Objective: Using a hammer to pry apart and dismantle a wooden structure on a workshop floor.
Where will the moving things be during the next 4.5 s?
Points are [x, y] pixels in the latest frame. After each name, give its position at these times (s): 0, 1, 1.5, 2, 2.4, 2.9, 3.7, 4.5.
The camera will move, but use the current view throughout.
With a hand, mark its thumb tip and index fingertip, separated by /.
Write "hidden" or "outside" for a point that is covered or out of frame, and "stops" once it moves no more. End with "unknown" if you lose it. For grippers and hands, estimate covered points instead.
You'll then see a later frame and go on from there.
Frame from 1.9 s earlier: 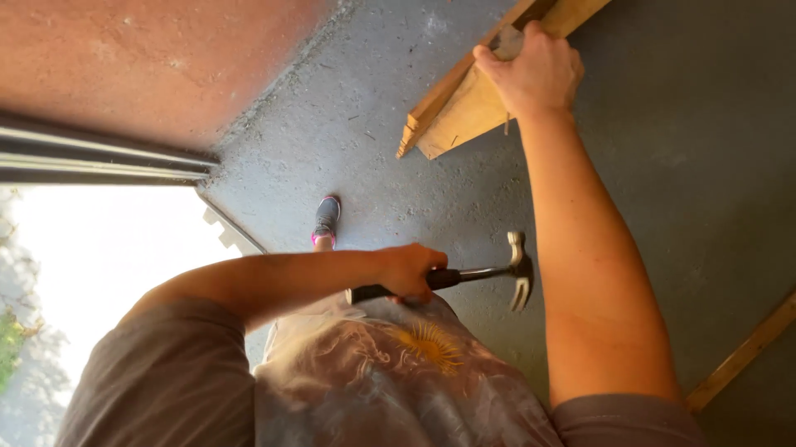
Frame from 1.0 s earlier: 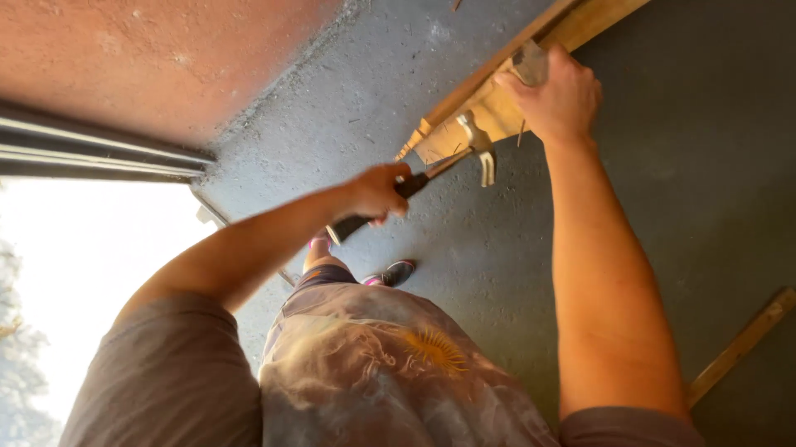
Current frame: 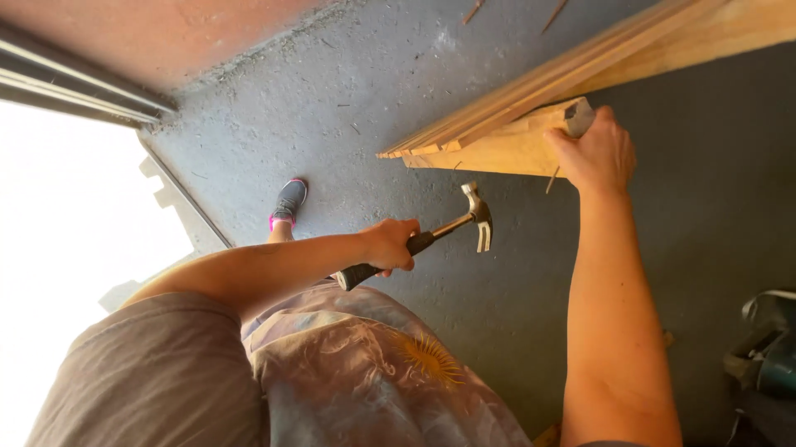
claw hammer with black grip: [429, 237] [429, 194] [430, 248] [413, 271] [393, 235] [304, 190] [597, 55] outside
orange-brown wooden pallet: [560, 93] [557, 94] [563, 92] [558, 92] [566, 87] [586, 58] [688, 70] [721, 3]
left hand: [408, 264]/[417, 241] [401, 254]/[415, 230] [407, 277]/[421, 258] [384, 285]/[404, 266] [393, 264]/[383, 250] [310, 226]/[304, 207] [593, 114]/[580, 79] [763, 6]/outside
right hand: [546, 130]/[586, 126] [540, 120]/[575, 133] [537, 122]/[567, 132] [534, 116]/[565, 125] [531, 114]/[563, 124] [520, 118]/[554, 134] [635, 183]/[638, 158] [793, 5]/outside

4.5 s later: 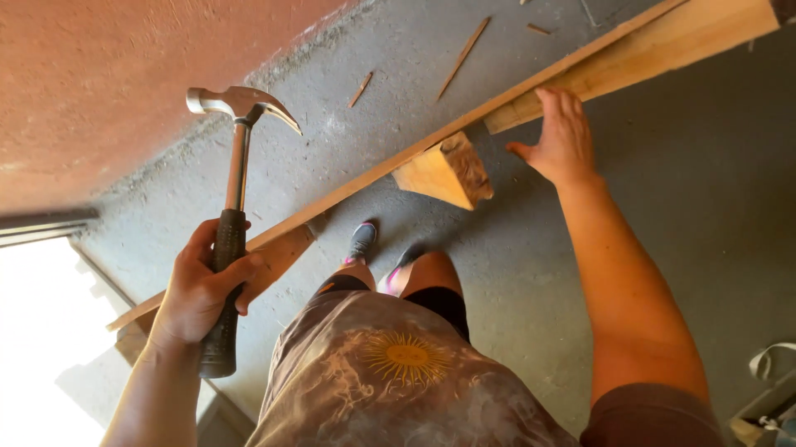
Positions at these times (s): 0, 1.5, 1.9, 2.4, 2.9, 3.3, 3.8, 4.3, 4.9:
claw hammer with black grip: [233, 217] [411, 236] [392, 202] [383, 125] [385, 103] [393, 122] [407, 124] [406, 115] [409, 117]
orange-brown wooden pallet: [429, 155] [410, 135] [414, 138] [412, 107] [394, 103] [386, 115] [374, 113] [374, 117] [391, 101]
left hand: [264, 260]/[252, 230] [454, 261]/[424, 255] [384, 243]/[376, 211] [327, 138]/[348, 123] [332, 111]/[345, 108] [341, 117]/[369, 121] [375, 112]/[398, 101] [365, 110]/[385, 96] [390, 121]/[391, 115]
right hand: [510, 149]/[537, 96] [511, 112]/[495, 112] [509, 110]/[506, 116] [520, 107]/[522, 92] [433, 175]/[480, 129] [434, 180]/[475, 123] [430, 161]/[462, 137] stops

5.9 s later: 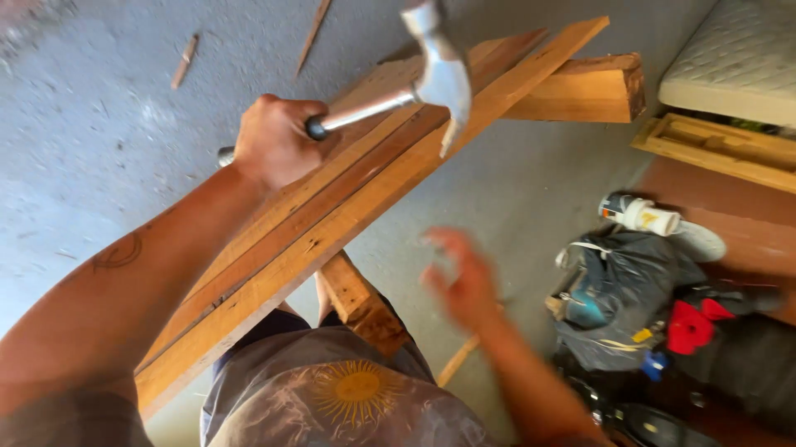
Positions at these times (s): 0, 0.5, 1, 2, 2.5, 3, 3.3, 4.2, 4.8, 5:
claw hammer with black grip: [354, 114] [451, 53] [498, 15] [489, 33] [478, 42] [456, 31] [465, 29] [393, 42] [481, 139] [493, 232]
orange-brown wooden pallet: [361, 192] [389, 150] [423, 131] [459, 99] [491, 81] [520, 65] [520, 63] [428, 117] [424, 173] [395, 205]
left hand: [343, 141]/[326, 143] [419, 49]/[425, 65] [470, 3]/[474, 14] outside [458, 30]/[460, 32] [449, 4]/[456, 9] outside/[463, 6] [383, 59]/[371, 63] [490, 171]/[462, 163] [509, 256]/[485, 254]
right hand: [429, 263]/[436, 236] [608, 60]/[610, 74] [627, 69]/[619, 85] [579, 104]/[611, 103] [595, 97]/[613, 97] [607, 95]/[614, 89] [614, 92]/[617, 87] [569, 109]/[601, 101] [569, 111]/[594, 82] [570, 102]/[592, 70]

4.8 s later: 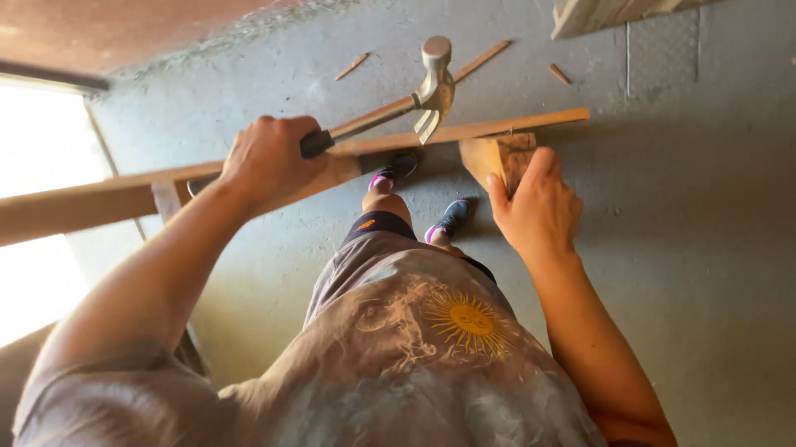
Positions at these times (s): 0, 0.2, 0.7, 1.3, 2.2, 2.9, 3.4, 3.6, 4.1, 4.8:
claw hammer with black grip: [342, 132] [318, 223] [317, 314] [355, 348] [581, 372] [670, 312] [698, 267] [675, 269] [630, 322] [636, 307]
orange-brown wooden pallet: [336, 161] [296, 177] [285, 192] [336, 188] [425, 217] [474, 190] [495, 190] [490, 191] [496, 188] [523, 197]
left hand: [327, 158]/[318, 143] [316, 253]/[303, 239] [323, 345]/[310, 332] [370, 378]/[360, 368] [607, 371]/[592, 368] [677, 296]/[669, 306] [724, 262]/[704, 264] [694, 255]/[697, 261] [633, 309]/[636, 304] [632, 275]/[644, 285]
right hand: [491, 182]/[534, 166] [495, 172]/[537, 153] [501, 160]/[544, 118] [501, 206]/[487, 170] [472, 184]/[476, 153] [513, 174]/[477, 163] [496, 182]/[465, 163] [486, 177]/[458, 156] [483, 173]/[457, 163] [513, 177]/[479, 190]

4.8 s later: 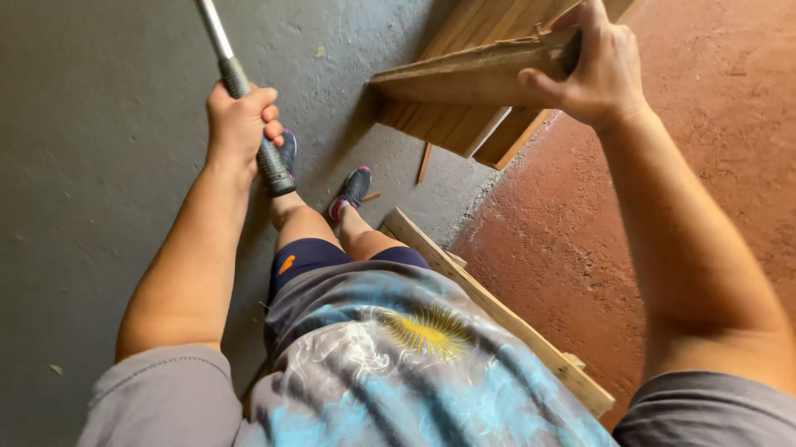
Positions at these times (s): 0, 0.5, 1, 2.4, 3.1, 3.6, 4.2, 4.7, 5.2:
claw hammer with black grip: [231, 68] [319, 136] [390, 146] [387, 165] [384, 136] [404, 166] [401, 153] [406, 175] [420, 176]
orange-brown wooden pallet: [491, 62] [554, 56] [515, 63] [493, 82] [505, 77] [494, 68] [488, 72] [477, 67] [488, 61]
left hand: [277, 97]/[258, 99] [328, 157]/[317, 152] [393, 199]/[390, 191] [394, 197]/[385, 191] [394, 168]/[388, 167] [402, 202]/[397, 196] [405, 183]/[396, 178] [408, 199]/[404, 196] [418, 212]/[413, 212]
right hand: [534, 68]/[557, 27] [498, 63]/[545, 60] [516, 72]/[565, 62] [539, 84]/[604, 61] [530, 84]/[598, 56] [533, 81]/[595, 48] [525, 82]/[582, 46] [521, 64]/[579, 21] [527, 67]/[589, 25]

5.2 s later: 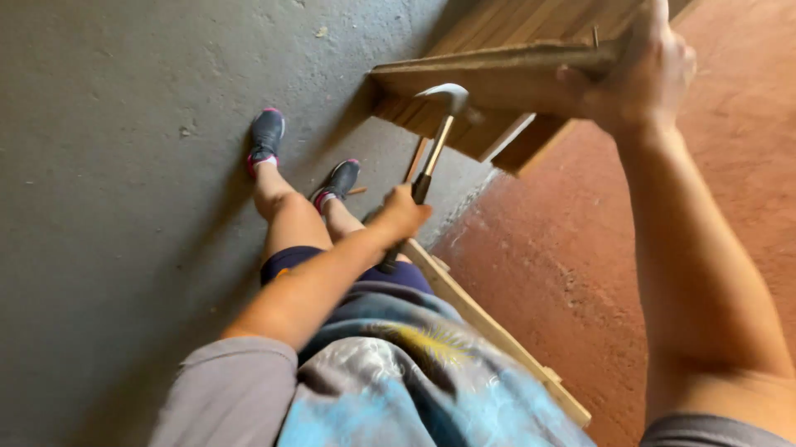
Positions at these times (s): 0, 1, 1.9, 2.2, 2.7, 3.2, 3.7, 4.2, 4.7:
claw hammer with black grip: [423, 178] [422, 203] [264, 65] [392, 150] [391, 159] [401, 172] [392, 152] [334, 119] [267, 77]
left hand: [416, 215]/[410, 215] [404, 216]/[397, 208] [298, 67]/[294, 83] [405, 190]/[397, 190] [401, 190]/[396, 189] [408, 201]/[403, 195] [381, 158]/[379, 165] [351, 137]/[346, 141] [297, 99]/[286, 96]
right hand: [559, 77]/[631, 42] [574, 76]/[638, 67] [553, 64]/[615, 42] [561, 79]/[624, 64] [563, 63]/[622, 45] [572, 78]/[631, 65] [587, 75]/[662, 58] [577, 69]/[647, 45] [579, 101]/[646, 73]

